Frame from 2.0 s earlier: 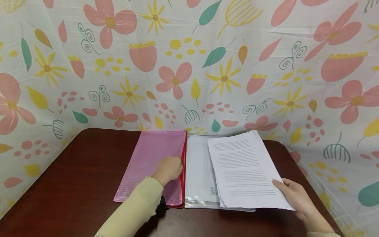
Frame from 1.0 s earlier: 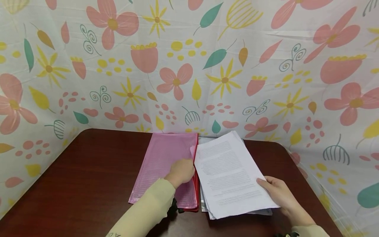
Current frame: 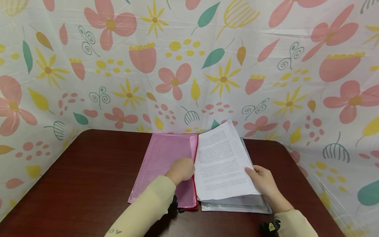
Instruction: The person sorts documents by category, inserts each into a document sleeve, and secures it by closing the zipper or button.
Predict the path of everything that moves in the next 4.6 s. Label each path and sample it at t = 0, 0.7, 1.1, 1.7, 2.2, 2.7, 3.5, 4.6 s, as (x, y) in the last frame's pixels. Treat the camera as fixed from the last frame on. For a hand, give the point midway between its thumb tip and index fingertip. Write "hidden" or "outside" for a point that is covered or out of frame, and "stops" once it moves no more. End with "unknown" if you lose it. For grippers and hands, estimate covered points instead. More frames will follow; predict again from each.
stack of printed white papers: (223, 163) (221, 161) (218, 164) (216, 168) (217, 167) (216, 163) (212, 164) (206, 163)
right hand: (252, 168) (251, 166) (247, 170) (247, 170) (248, 169) (246, 167) (241, 169) (235, 169)

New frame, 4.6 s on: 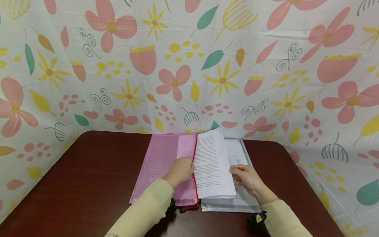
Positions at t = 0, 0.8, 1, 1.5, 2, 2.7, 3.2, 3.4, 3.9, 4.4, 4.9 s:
pink mesh zipper document sleeve: (168, 168) (170, 167) (171, 167) (172, 166) (173, 166) (173, 165) (174, 164) stops
stack of printed white papers: (205, 164) (202, 163) (201, 163) (198, 164) (196, 164) (191, 164) (187, 162) (185, 162) (181, 161) (179, 161) (177, 161)
right hand: (235, 169) (231, 169) (229, 169) (228, 168) (227, 163) (221, 163) (218, 163) (216, 164) (212, 164) (209, 165) (208, 162)

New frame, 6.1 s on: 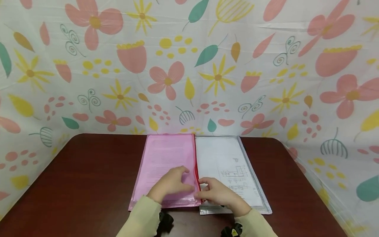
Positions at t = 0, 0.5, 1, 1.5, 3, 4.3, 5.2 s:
left hand: (198, 180) (198, 185) (198, 188) (197, 189) stops
right hand: (200, 190) (210, 204) (214, 206) (214, 205) (212, 204) (210, 202) (208, 196)

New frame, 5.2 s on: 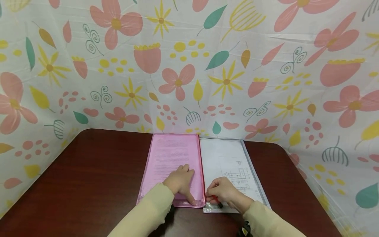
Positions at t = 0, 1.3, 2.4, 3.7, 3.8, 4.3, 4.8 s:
left hand: (200, 189) (195, 180) stops
right hand: (212, 194) (211, 177) (209, 168) (208, 162) stops

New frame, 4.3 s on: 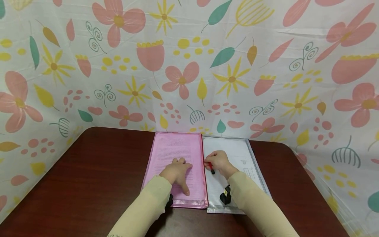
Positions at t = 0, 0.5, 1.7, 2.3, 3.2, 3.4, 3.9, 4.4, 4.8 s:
left hand: (197, 180) (197, 181) (199, 181) (199, 177) (198, 176) (198, 177) (198, 176) (201, 174) (203, 174)

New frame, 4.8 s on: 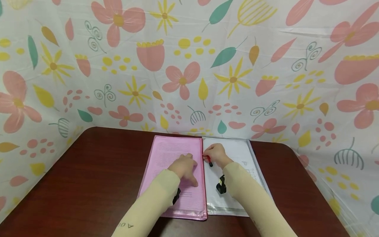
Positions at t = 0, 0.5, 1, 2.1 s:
right hand: (210, 154) (210, 153) (210, 149) (210, 137)

